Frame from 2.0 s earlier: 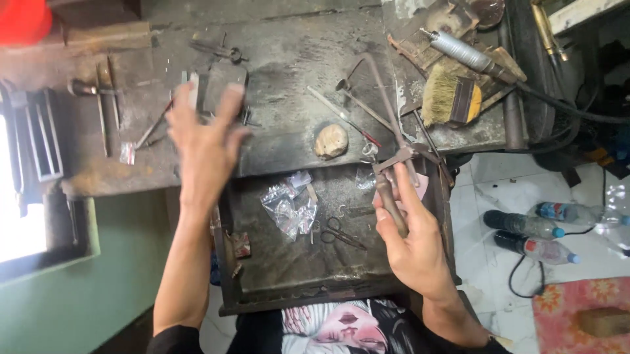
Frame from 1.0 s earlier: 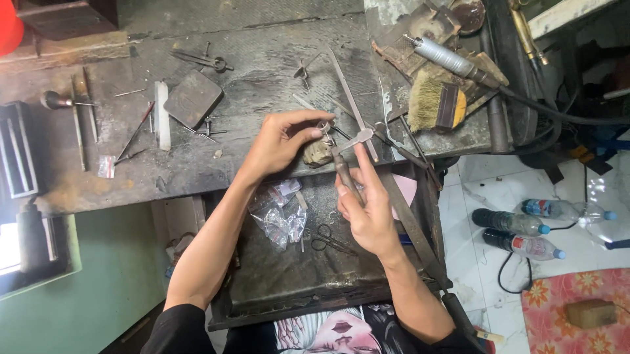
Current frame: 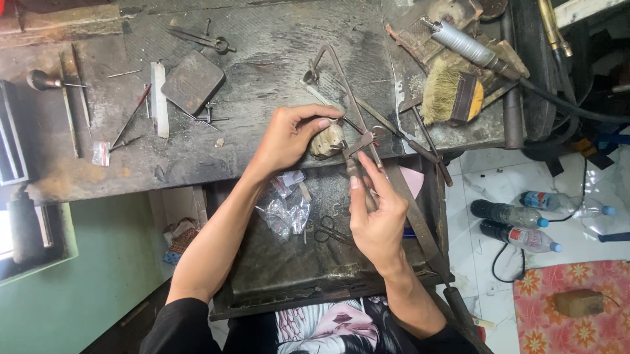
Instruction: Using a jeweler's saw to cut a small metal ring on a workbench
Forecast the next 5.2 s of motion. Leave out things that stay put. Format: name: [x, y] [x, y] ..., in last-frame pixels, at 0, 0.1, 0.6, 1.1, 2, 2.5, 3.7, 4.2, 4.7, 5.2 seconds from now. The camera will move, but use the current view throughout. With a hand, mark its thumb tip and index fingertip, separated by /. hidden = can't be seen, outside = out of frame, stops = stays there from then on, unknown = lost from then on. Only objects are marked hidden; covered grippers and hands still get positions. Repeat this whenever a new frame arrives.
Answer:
jeweler's saw: [358, 120] [359, 122] [355, 131] [351, 147] [348, 147] [354, 148] [347, 128] [349, 141] stops
left hand: [330, 121]/[341, 114] [330, 121]/[341, 113] [329, 121]/[340, 114] [329, 121]/[328, 114] [329, 122]/[323, 121] [329, 121]/[325, 118] [328, 122]/[318, 125] [327, 122]/[317, 126] [327, 123]/[320, 124] [325, 124]/[325, 120]
right hand: [357, 179]/[360, 153] [359, 181]/[360, 155] [356, 192]/[354, 169] [354, 203]/[352, 182] [348, 207]/[348, 185] [355, 210]/[355, 186] [349, 195]/[350, 174] [350, 206]/[351, 182] [348, 200]/[349, 178] [349, 201]/[346, 177]

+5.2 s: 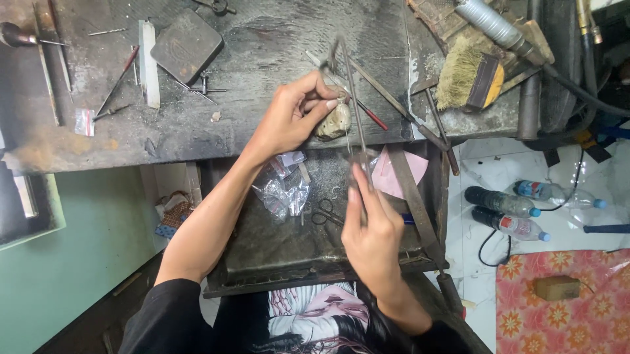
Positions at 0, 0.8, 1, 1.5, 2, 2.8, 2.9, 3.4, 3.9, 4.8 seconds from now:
jeweler's saw: [357, 122] [366, 135] [358, 120] [362, 129] [360, 120] [367, 134] [363, 122] [367, 130] stops
right hand: [355, 189]/[353, 163] [358, 201]/[359, 176] [353, 192]/[356, 168] [354, 199]/[357, 175] [353, 193]/[355, 167] [357, 204]/[360, 179] [353, 197]/[357, 172] [356, 200]/[359, 175] [354, 198]/[359, 175] [357, 202]/[360, 179]

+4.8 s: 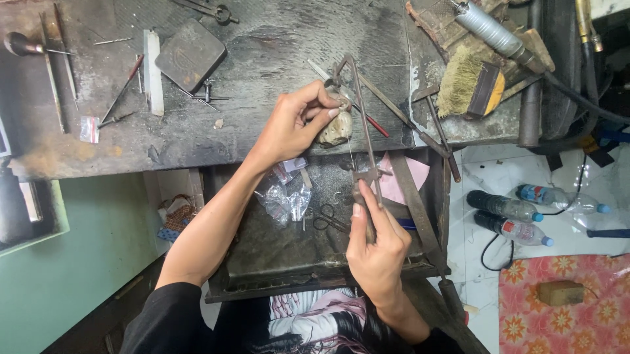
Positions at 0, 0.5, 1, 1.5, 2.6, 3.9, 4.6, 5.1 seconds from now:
jeweler's saw: [367, 140] [365, 143] [364, 145] [364, 133] [370, 124] [368, 121] stops
left hand: [336, 110]/[325, 114] [336, 111]/[326, 115] [336, 111]/[325, 116] [336, 112]/[325, 116] [338, 111]/[347, 93] [341, 109]/[355, 91] [341, 111]/[351, 97] [340, 113]/[350, 99]
right hand: [359, 210]/[362, 187] [360, 213]/[362, 188] [358, 210]/[359, 186] [361, 202]/[362, 178] [367, 192]/[370, 167] [367, 187]/[366, 161] stops

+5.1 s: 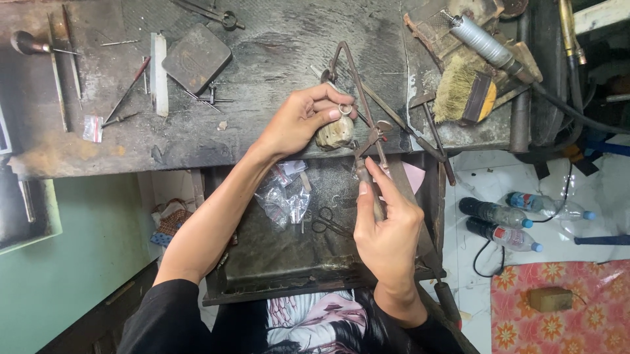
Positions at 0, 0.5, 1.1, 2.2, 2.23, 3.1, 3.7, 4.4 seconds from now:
jeweler's saw: [370, 120] [369, 119] [368, 114] [372, 121] [372, 122] [370, 124] [381, 105] [375, 103]
left hand: [342, 116]/[352, 103] [341, 116]/[351, 104] [341, 115]/[349, 103] [341, 114]/[350, 101] [342, 114]/[350, 101] [341, 113]/[349, 102] [342, 101]/[354, 87] [336, 93]/[352, 99]

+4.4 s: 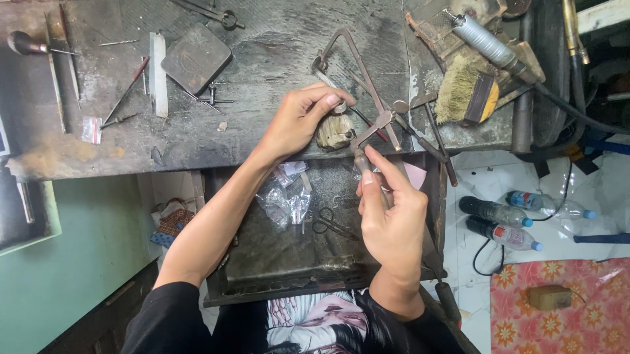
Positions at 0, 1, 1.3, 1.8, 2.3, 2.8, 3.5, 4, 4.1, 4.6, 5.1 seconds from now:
jeweler's saw: [377, 104] [377, 110] [363, 115] [357, 113] [346, 118] [363, 125] [369, 118] [365, 121] [364, 116] [363, 119] [362, 112]
left hand: [338, 94]/[354, 100] [340, 116]/[347, 101] [340, 120]/[348, 102] [341, 119]/[346, 101] [343, 118]/[342, 110] [341, 118]/[339, 110] [343, 118]/[341, 109] [342, 117]/[341, 109] [343, 117]/[341, 108] [343, 118]/[337, 113] [344, 118]/[341, 109]
right hand: [371, 177]/[366, 153] [371, 177]/[367, 152] [362, 178]/[364, 152] [362, 176]/[364, 154] [354, 185]/[357, 161] [363, 191]/[363, 169] [367, 182]/[368, 162] [365, 188]/[366, 167] [364, 184]/[365, 163] [358, 189]/[362, 169] [359, 182]/[358, 164]

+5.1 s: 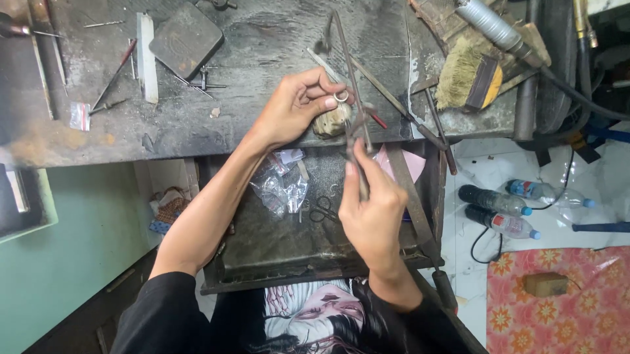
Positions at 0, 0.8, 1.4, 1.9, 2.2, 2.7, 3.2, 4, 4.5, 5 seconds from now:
left hand: [340, 104]/[337, 94] [339, 104]/[337, 96] [339, 102]/[329, 99] stops

